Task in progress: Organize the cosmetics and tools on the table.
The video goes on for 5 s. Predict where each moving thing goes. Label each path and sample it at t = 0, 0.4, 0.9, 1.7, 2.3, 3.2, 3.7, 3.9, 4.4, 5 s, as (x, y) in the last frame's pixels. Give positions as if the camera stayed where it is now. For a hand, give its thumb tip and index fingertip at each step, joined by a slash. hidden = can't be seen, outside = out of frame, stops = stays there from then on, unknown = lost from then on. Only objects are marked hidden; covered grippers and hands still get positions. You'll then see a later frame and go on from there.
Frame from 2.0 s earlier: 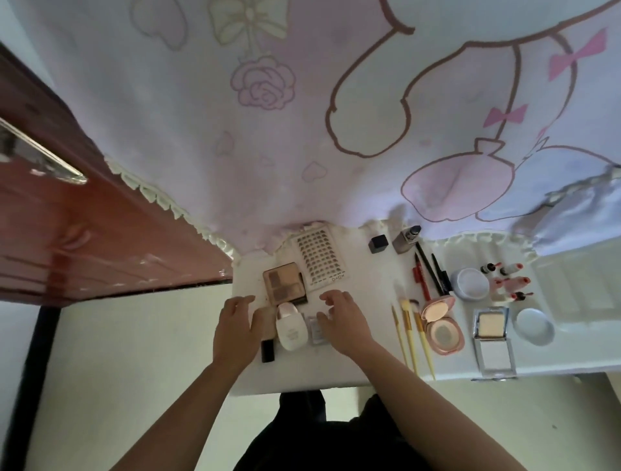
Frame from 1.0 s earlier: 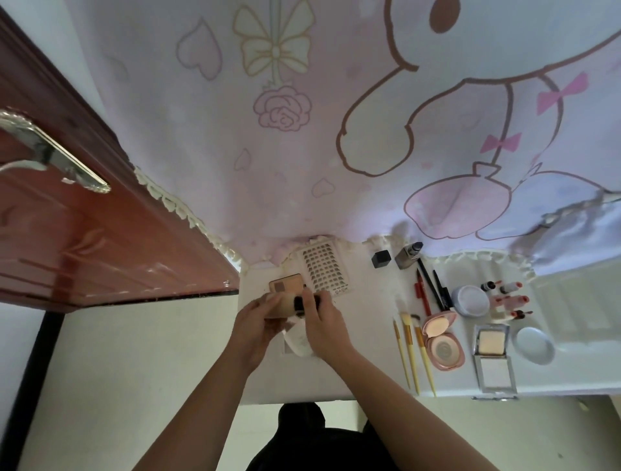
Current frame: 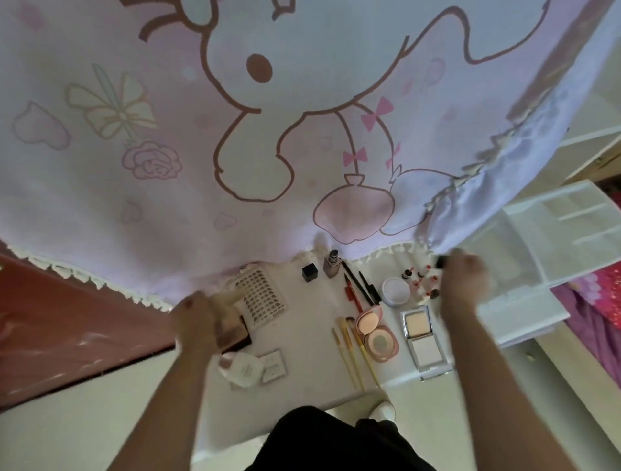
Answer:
beige foundation bottle: (223, 303) (265, 287) (264, 280) (312, 287) stops
round black bottle cap: (441, 261) (358, 272) (318, 289) (339, 286) stops
white oval bottle: (244, 370) (244, 370) (244, 370) (244, 370) (244, 370) (243, 372) (236, 358) (247, 337) (276, 336) (276, 330)
shiny rose-gold bottle cap: (226, 363) (226, 363) (226, 363) (226, 363) (226, 363) (224, 360) (240, 332) (261, 327) (289, 336) (294, 327)
left hand: (214, 292)/(219, 303) (252, 271)/(267, 276) (280, 288)/(263, 278) (319, 294)/(313, 282) (301, 299)/(297, 281) (234, 362)/(232, 372) (236, 340)/(232, 332) (246, 313)/(251, 319) (260, 307)/(271, 321) (251, 302)/(263, 316)
right hand: (447, 253)/(434, 260) (363, 259)/(366, 270) (314, 296)/(315, 285) (339, 283)/(344, 285) (343, 286)/(347, 276) (269, 380)/(256, 366) (282, 322)/(271, 329) (270, 306)/(266, 322) (287, 309)/(290, 334) (294, 308)/(291, 321)

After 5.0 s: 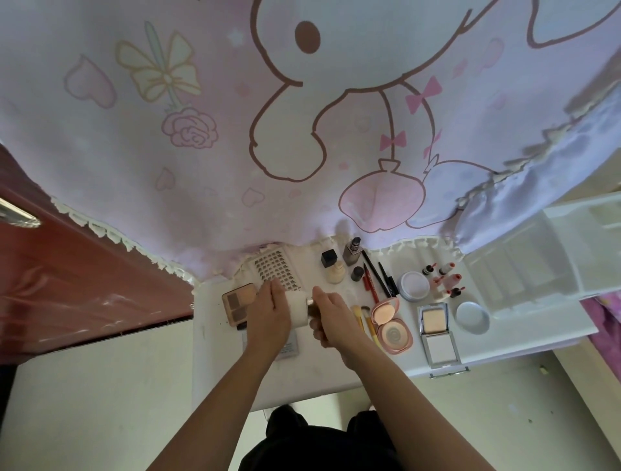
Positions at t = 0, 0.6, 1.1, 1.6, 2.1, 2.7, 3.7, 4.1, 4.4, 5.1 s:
white oval bottle: (294, 309) (287, 308) (286, 309) (316, 296) (332, 292) stops
shiny rose-gold bottle cap: (312, 308) (308, 306) (349, 287) (360, 289) (353, 291) stops
small clear palette with red shades: (288, 345) (288, 345) (288, 345) (288, 345) (288, 345) (283, 344) (259, 321) (257, 322) (274, 333) (308, 376)
left hand: (272, 278)/(283, 294) (266, 279)/(278, 293) (276, 281)/(292, 299) (322, 307)/(315, 289) (326, 309)/(323, 285) (239, 371)/(250, 352) (251, 306)/(265, 318) (250, 313)/(263, 317) (274, 330)/(284, 322) (305, 373)/(317, 369)
right hand: (314, 289)/(309, 302) (311, 295)/(304, 290) (345, 291)/(344, 279) (367, 287)/(362, 282) (358, 292)/(359, 285) (290, 349)/(283, 323) (250, 336)/(263, 311) (253, 340)/(259, 302) (275, 351)/(276, 310) (313, 406)/(295, 358)

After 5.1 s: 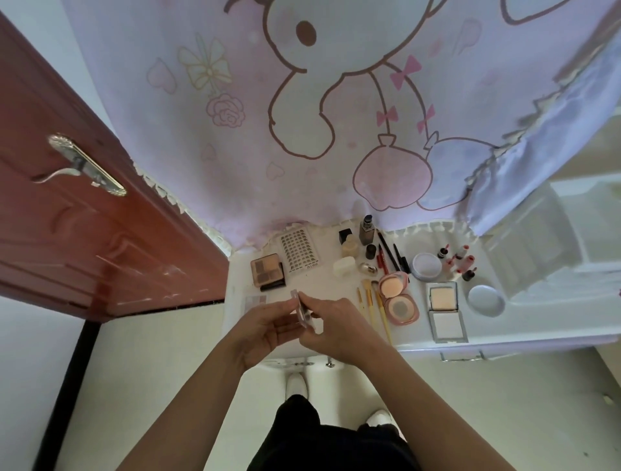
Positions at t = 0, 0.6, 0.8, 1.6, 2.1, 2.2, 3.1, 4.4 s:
small clear palette with red shades: (303, 311) (263, 283) (241, 280) (258, 240) (261, 242) (259, 247) (240, 232) (240, 238)
left hand: (298, 302)/(310, 305) (261, 276)/(272, 279) (241, 269)/(254, 273) (238, 250)/(248, 237) (255, 263)/(262, 222) (256, 269)/(258, 227) (236, 217)/(259, 230) (245, 221)/(270, 243)
right hand: (302, 329)/(292, 292) (259, 299)/(251, 269) (235, 293)/(230, 269) (270, 239)/(266, 231) (274, 241)/(268, 229) (267, 242)/(264, 232) (243, 253)/(248, 206) (280, 207)/(277, 215)

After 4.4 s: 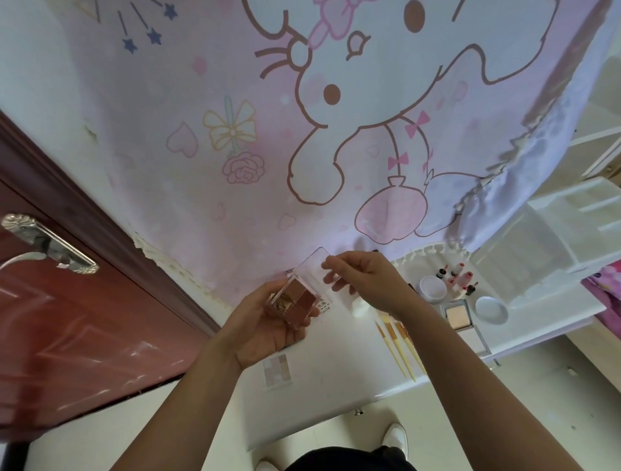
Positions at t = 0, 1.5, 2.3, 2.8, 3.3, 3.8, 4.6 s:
small clear palette with red shades: (293, 301) (370, 354) stops
white nine-pan eyeshadow palette: (277, 370) (277, 370) (277, 370) (294, 357) (289, 301) (287, 309) (321, 337)
left hand: (296, 281)/(317, 299) (361, 354)/(358, 355) (244, 406)/(248, 378) (262, 371)/(257, 359) (291, 300)/(295, 284) (291, 294)/(295, 291) (306, 329)/(317, 323)
right hand: (330, 260)/(322, 268) (386, 349)/(379, 342) (287, 387)/(276, 358) (291, 375)/(304, 347) (292, 324)/(297, 298) (315, 296)/(309, 287) (340, 327)/(329, 319)

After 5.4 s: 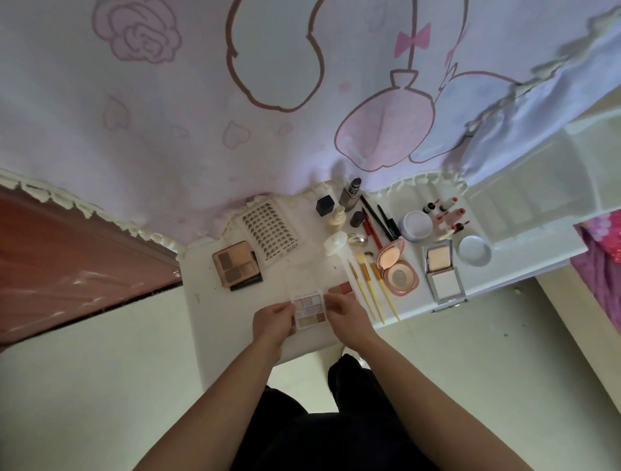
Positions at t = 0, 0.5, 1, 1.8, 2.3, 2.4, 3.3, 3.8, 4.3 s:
four-pan contour palette: (236, 264) (236, 264) (233, 272) (252, 289) (243, 307) (245, 304) (263, 338) (271, 320) (273, 319)
left hand: (293, 304)/(296, 305) (245, 292)/(226, 256) (241, 294)/(221, 252) (270, 319)/(253, 254) (247, 274)/(264, 268) (235, 265)/(269, 278) (246, 316)/(250, 317) (247, 316)/(263, 311) (232, 303)/(221, 271)
right hand: (328, 309)/(318, 299) (302, 296)/(294, 281) (267, 277)/(266, 265) (249, 291)/(250, 280) (298, 244)/(293, 236) (289, 245)/(287, 224) (282, 324)/(269, 318) (295, 325)/(271, 308) (290, 318)/(283, 297)

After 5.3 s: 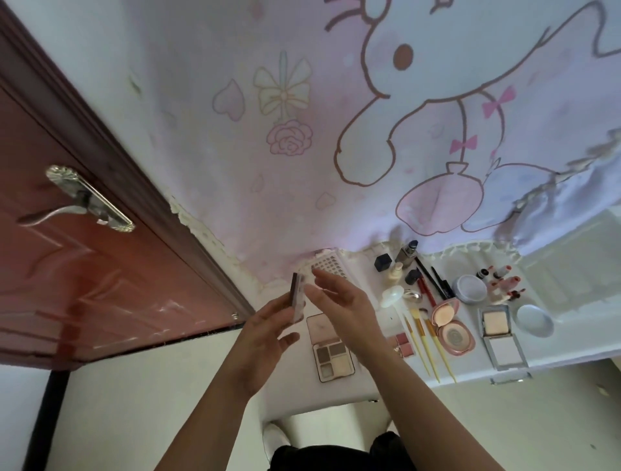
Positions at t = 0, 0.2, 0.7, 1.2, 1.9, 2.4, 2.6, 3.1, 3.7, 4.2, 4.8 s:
black nine-pan eyeshadow palette: (297, 297) (303, 298) (325, 310) (310, 307) (310, 310) (317, 304) (319, 302) (314, 300) (328, 307) (304, 285) (295, 312)
left hand: (300, 312)/(304, 294) (305, 325)/(308, 295) (324, 346)/(326, 307) (309, 311)/(325, 303) (303, 292)/(324, 294) (314, 284)/(330, 288) (321, 281)/(333, 285) (309, 281)/(328, 286) (340, 343)/(332, 283) (319, 306)/(310, 264) (271, 293)/(284, 289)
right hand: (307, 287)/(311, 268) (311, 299)/(313, 279) (332, 319)/(334, 296) (330, 307)/(321, 294) (312, 341)/(305, 289) (317, 337)/(312, 295) (320, 335)/(317, 294) (323, 331)/(313, 289) (331, 308)/(324, 293) (366, 290)/(344, 287) (352, 313)/(339, 298)

